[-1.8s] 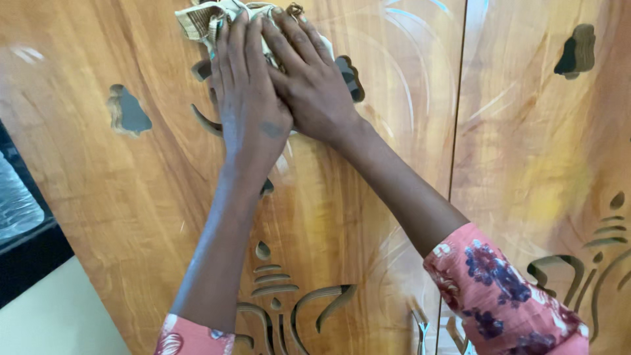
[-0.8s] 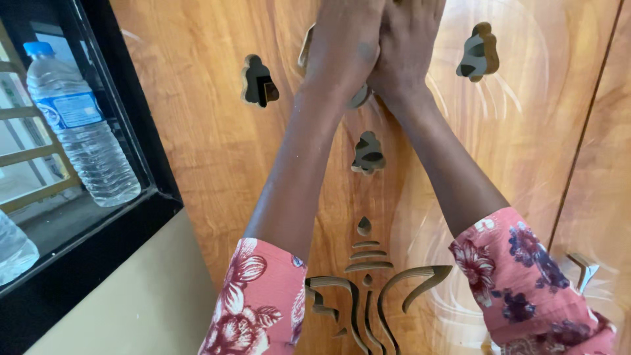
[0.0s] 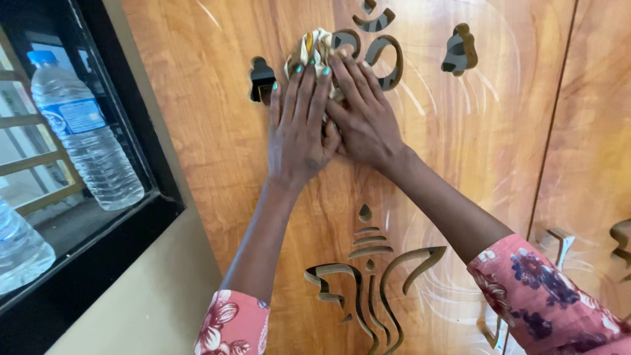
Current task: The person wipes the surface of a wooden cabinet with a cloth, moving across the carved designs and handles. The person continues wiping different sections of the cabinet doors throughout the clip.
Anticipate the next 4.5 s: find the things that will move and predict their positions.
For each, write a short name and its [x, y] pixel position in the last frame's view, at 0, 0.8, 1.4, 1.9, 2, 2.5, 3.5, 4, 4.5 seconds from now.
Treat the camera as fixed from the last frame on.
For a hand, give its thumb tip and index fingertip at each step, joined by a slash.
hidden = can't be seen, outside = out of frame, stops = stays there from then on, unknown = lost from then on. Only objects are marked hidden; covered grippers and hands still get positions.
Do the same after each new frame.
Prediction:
cream and brown patterned cloth: [313, 57] [253, 205] [221, 133] [142, 197] [150, 219] [276, 243] [207, 241] [299, 203] [200, 145]
left hand: [328, 123]/[323, 76] [254, 226]/[240, 204] [264, 158]/[264, 123] [166, 224]/[161, 194] [173, 253]/[164, 224] [291, 277]/[282, 251] [216, 271]/[187, 244] [289, 229]/[272, 200] [208, 173]/[187, 141]
right hand: [327, 121]/[323, 91] [261, 234]/[248, 215] [243, 160]/[228, 119] [164, 229]/[136, 193] [169, 256]/[142, 224] [290, 282]/[271, 256] [224, 281]/[210, 257] [303, 224]/[300, 184] [209, 168]/[196, 128]

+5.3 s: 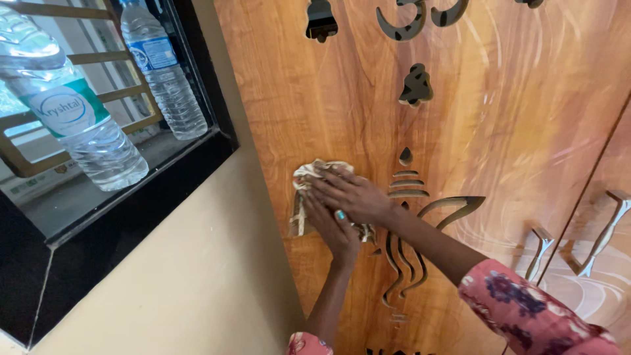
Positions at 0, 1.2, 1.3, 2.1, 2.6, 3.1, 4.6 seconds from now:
cream and brown patterned cloth: [317, 189] [318, 187] [327, 189] [475, 41] [418, 77] [418, 179] outside
left hand: [339, 210]/[310, 192] [333, 209]/[307, 188] [344, 211]/[317, 189] [472, 78]/[468, 41] [420, 112]/[400, 88] [438, 209]/[410, 189] [619, 36]/outside
right hand: [334, 206]/[312, 188] [327, 202]/[308, 184] [339, 205]/[320, 187] [480, 61]/[486, 26] [422, 101]/[415, 75] [433, 202]/[415, 184] outside

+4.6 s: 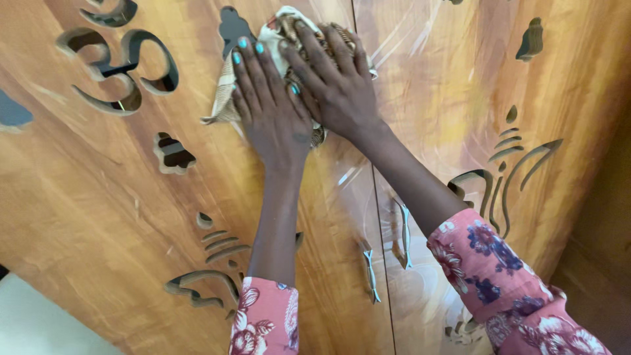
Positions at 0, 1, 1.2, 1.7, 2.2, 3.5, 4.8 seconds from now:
cream and brown patterned cloth: [286, 64] [225, 234] [237, 237] [367, 217] [329, 171] outside [49, 187]
left hand: [289, 92]/[259, 57] [235, 252]/[216, 228] [250, 253]/[224, 231] [369, 235]/[361, 204] [325, 186]/[320, 149] outside [83, 222]/[44, 197]
right hand: [299, 88]/[290, 53] [237, 253]/[223, 231] [253, 258]/[235, 235] [369, 243]/[368, 212] [341, 197]/[345, 162] [12, 284]/outside [78, 219]/[52, 182]

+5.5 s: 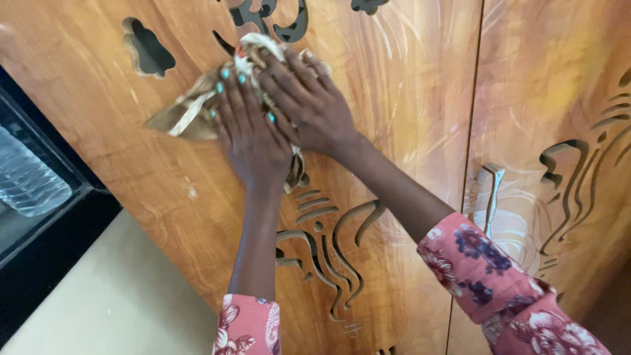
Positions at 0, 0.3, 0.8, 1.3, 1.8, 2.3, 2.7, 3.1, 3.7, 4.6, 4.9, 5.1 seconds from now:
cream and brown patterned cloth: [246, 84] [311, 103] [333, 231] [250, 206] [196, 278] [255, 286] [207, 300] [207, 285] [213, 289] [207, 222] [136, 138] [95, 208]
left hand: [267, 113]/[239, 81] [322, 132]/[310, 98] [340, 249]/[332, 226] [251, 243]/[237, 225] [202, 299]/[181, 280] [265, 305]/[252, 285] [200, 290]/[212, 276] [202, 316]/[189, 304] [198, 312]/[175, 305] [223, 238]/[194, 216] [156, 161]/[132, 121] [120, 231]/[87, 200]
right hand: [269, 113]/[259, 71] [332, 131]/[330, 95] [346, 255]/[344, 229] [269, 233]/[260, 207] [209, 301]/[194, 280] [272, 308]/[258, 286] [209, 329]/[197, 316] [219, 304]/[201, 293] [226, 299]/[214, 293] [242, 249]/[212, 224] [161, 172]/[144, 129] [131, 232]/[105, 198]

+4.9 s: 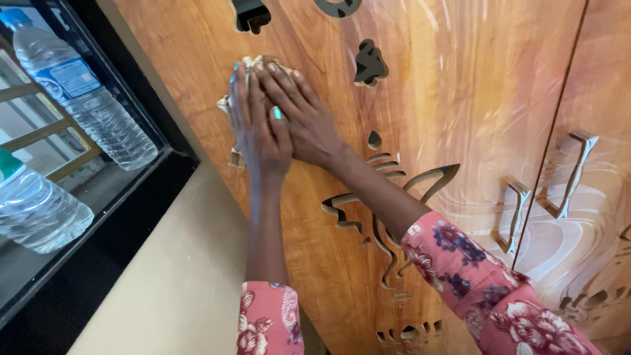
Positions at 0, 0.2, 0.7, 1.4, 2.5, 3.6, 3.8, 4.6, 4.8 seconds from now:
cream and brown patterned cloth: [252, 89] [215, 153] [270, 248] [254, 160] [576, 45] [504, 196] [483, 225] [454, 235] [465, 193]
left hand: [272, 109]/[252, 72] [239, 172]/[212, 144] [292, 263]/[266, 247] [282, 182]/[242, 167] [622, 70]/[612, 24] [528, 220]/[538, 190] [506, 252]/[513, 224] [476, 257]/[479, 232] [492, 208]/[489, 180]
right hand: [266, 124]/[257, 82] [237, 178]/[220, 146] [294, 269]/[272, 250] [282, 200]/[254, 173] [566, 85]/[587, 37] [498, 222]/[522, 195] [482, 251]/[501, 228] [461, 257]/[473, 235] [472, 218]/[474, 190]

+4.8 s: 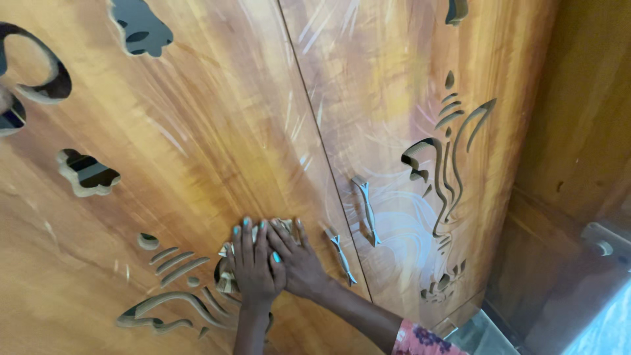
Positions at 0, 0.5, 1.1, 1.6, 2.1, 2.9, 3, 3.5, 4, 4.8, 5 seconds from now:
cream and brown patterned cloth: [251, 248] [297, 183] [346, 135] [330, 29] [309, 30] outside outside [475, 53] [389, 45] [447, 104] [472, 84]
left hand: [274, 258]/[263, 231] [323, 190]/[299, 164] [389, 140]/[383, 103] [321, 38]/outside [307, 68]/[290, 36] outside outside [467, 81]/[461, 55] [390, 81]/[372, 61] [458, 137]/[441, 113] [480, 117]/[464, 92]
right hand: [272, 266]/[264, 239] [314, 199]/[297, 171] [370, 152]/[377, 108] [354, 80]/[347, 12] [312, 68]/[302, 33] outside outside [469, 78]/[473, 50] [394, 79]/[389, 52] [456, 134]/[443, 114] [473, 118]/[465, 93]

